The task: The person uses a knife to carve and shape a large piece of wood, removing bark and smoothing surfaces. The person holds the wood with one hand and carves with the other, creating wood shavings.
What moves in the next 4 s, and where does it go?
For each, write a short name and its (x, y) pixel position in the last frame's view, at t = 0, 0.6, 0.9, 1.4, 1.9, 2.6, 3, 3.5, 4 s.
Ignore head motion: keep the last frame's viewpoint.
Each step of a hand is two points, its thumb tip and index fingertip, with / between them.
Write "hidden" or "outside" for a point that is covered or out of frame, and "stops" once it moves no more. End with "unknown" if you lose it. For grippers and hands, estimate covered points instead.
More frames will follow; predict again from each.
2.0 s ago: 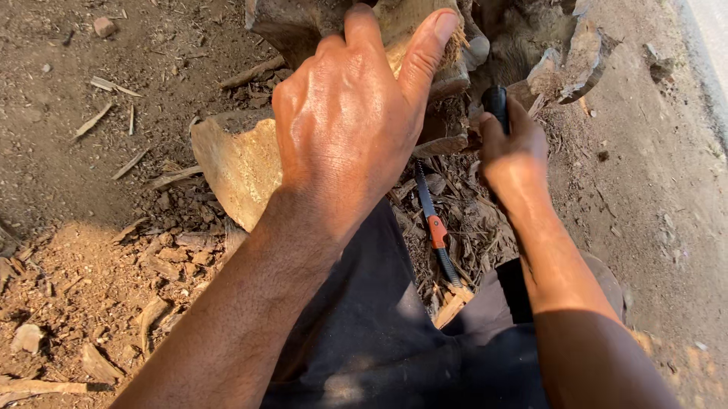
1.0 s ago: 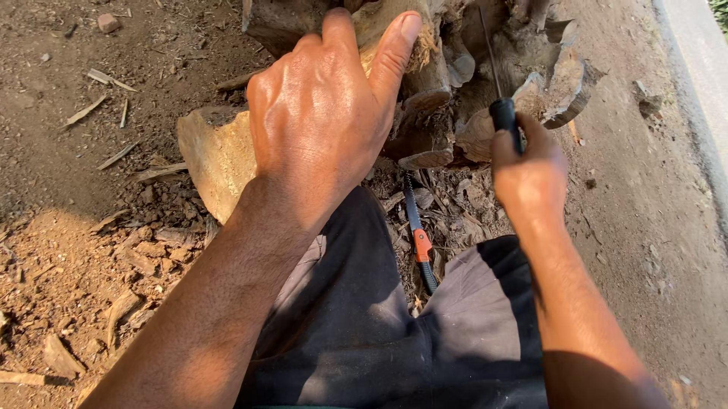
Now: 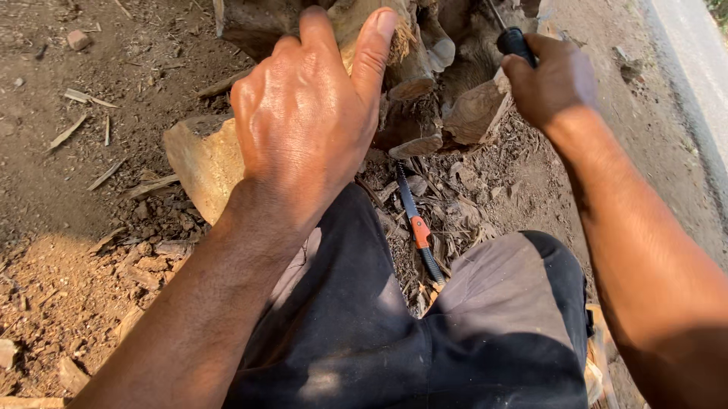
long knife with black handle: (502, 25) (496, 82) (502, 87) (492, 70) (475, 74) (471, 106) (516, 112) (486, 126) (511, 135)
left hand: (387, 29)/(326, 44) (377, 33)/(320, 40) (370, 31)/(315, 23) (362, 45)/(346, 14) (353, 32)/(319, 28) (366, 32)/(310, 56) (364, 20)/(306, 38) (327, 2)/(277, 50) (304, 23)/(252, 58)
right hand: (501, 67)/(511, 48) (489, 134)/(520, 96) (499, 145)/(522, 109) (495, 115)/(514, 88) (475, 117)/(486, 80) (482, 125)/(471, 141) (524, 156)/(516, 159) (491, 187)/(493, 165) (509, 188)/(512, 171)

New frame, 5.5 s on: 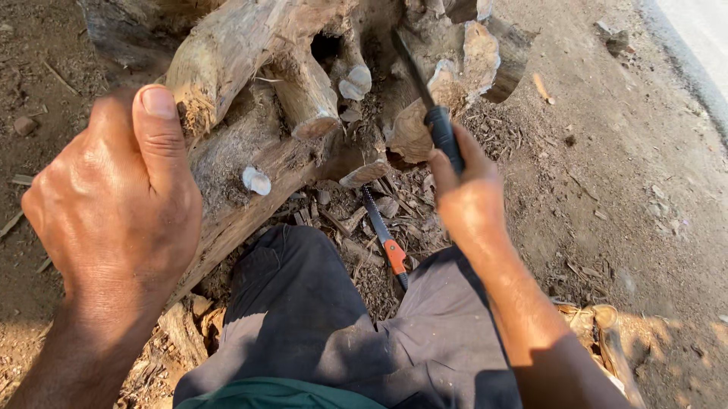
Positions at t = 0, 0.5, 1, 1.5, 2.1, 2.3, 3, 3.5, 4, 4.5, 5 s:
long knife with black handle: (429, 102) (456, 78) (433, 102) (490, 178) (423, 204) (436, 182) (446, 131) (438, 134) (416, 129) (441, 166) (431, 164)
left hand: (159, 88)/(157, 132) (150, 88)/(147, 131) (154, 80)/(155, 136) (150, 109)/(135, 113) (134, 42)/(175, 101) (128, 45)/(155, 92) (135, 42)/(182, 115) (155, 72)/(186, 159) (123, 60)/(172, 154) (132, 70)/(167, 172) (136, 63)/(174, 152)
right hand: (431, 160)/(452, 130) (483, 123)/(489, 106) (432, 153)/(445, 120) (490, 269)/(517, 232) (433, 278)/(443, 240) (433, 240)/(451, 198) (441, 171)/(455, 144) (428, 185)/(428, 168) (413, 176)/(422, 160) (438, 213)/(435, 191) (434, 218)/(431, 200)

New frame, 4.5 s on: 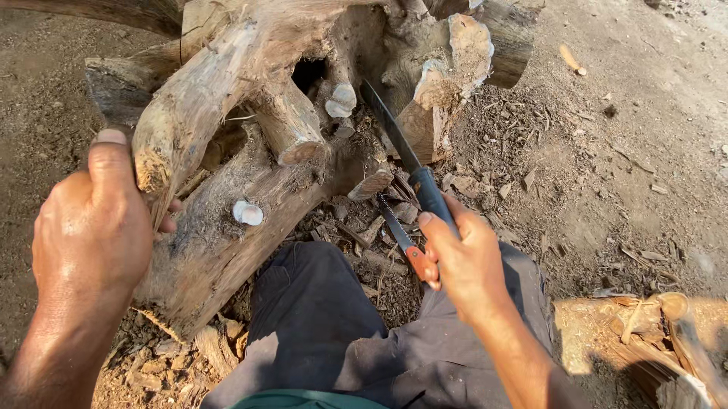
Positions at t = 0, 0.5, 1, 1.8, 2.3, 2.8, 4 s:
long knife with black handle: (413, 165) (407, 163) (400, 147) (392, 147) (370, 153) (405, 148) (425, 185)
left hand: (101, 142)/(156, 219) (101, 136)/(159, 200) (103, 140)/(159, 194) (103, 140)/(143, 208) (107, 144)/(148, 221) (96, 135)/(148, 185) (126, 169)/(112, 166)
right hand: (416, 212)/(415, 189) (418, 217)/(417, 199) (410, 209)/(419, 180) (391, 188)/(405, 151) (368, 206)/(389, 173) (415, 198)/(415, 191) (442, 260)/(447, 215)

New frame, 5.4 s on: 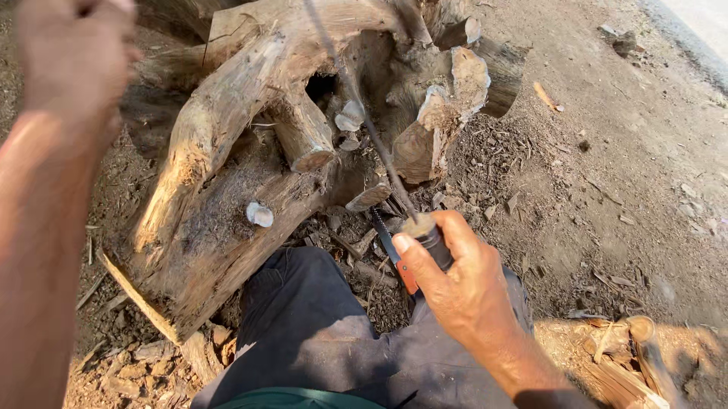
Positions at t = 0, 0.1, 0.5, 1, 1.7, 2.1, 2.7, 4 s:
long knife with black handle: (381, 153) (332, 156) (265, 108) (279, 90) (242, 80) (305, 20) (336, 19) (318, 19)
left hand: (124, 8)/(134, 22) (58, 35)/(68, 47) outside outside outside outside (2, 399)/(19, 390) outside
right hand: (407, 240)/(417, 234) (386, 243)/(407, 225) (328, 147)/(367, 145) (317, 144)/(352, 130) (309, 123)/(345, 94) (353, 89)/(389, 64) (406, 7)/outside outside

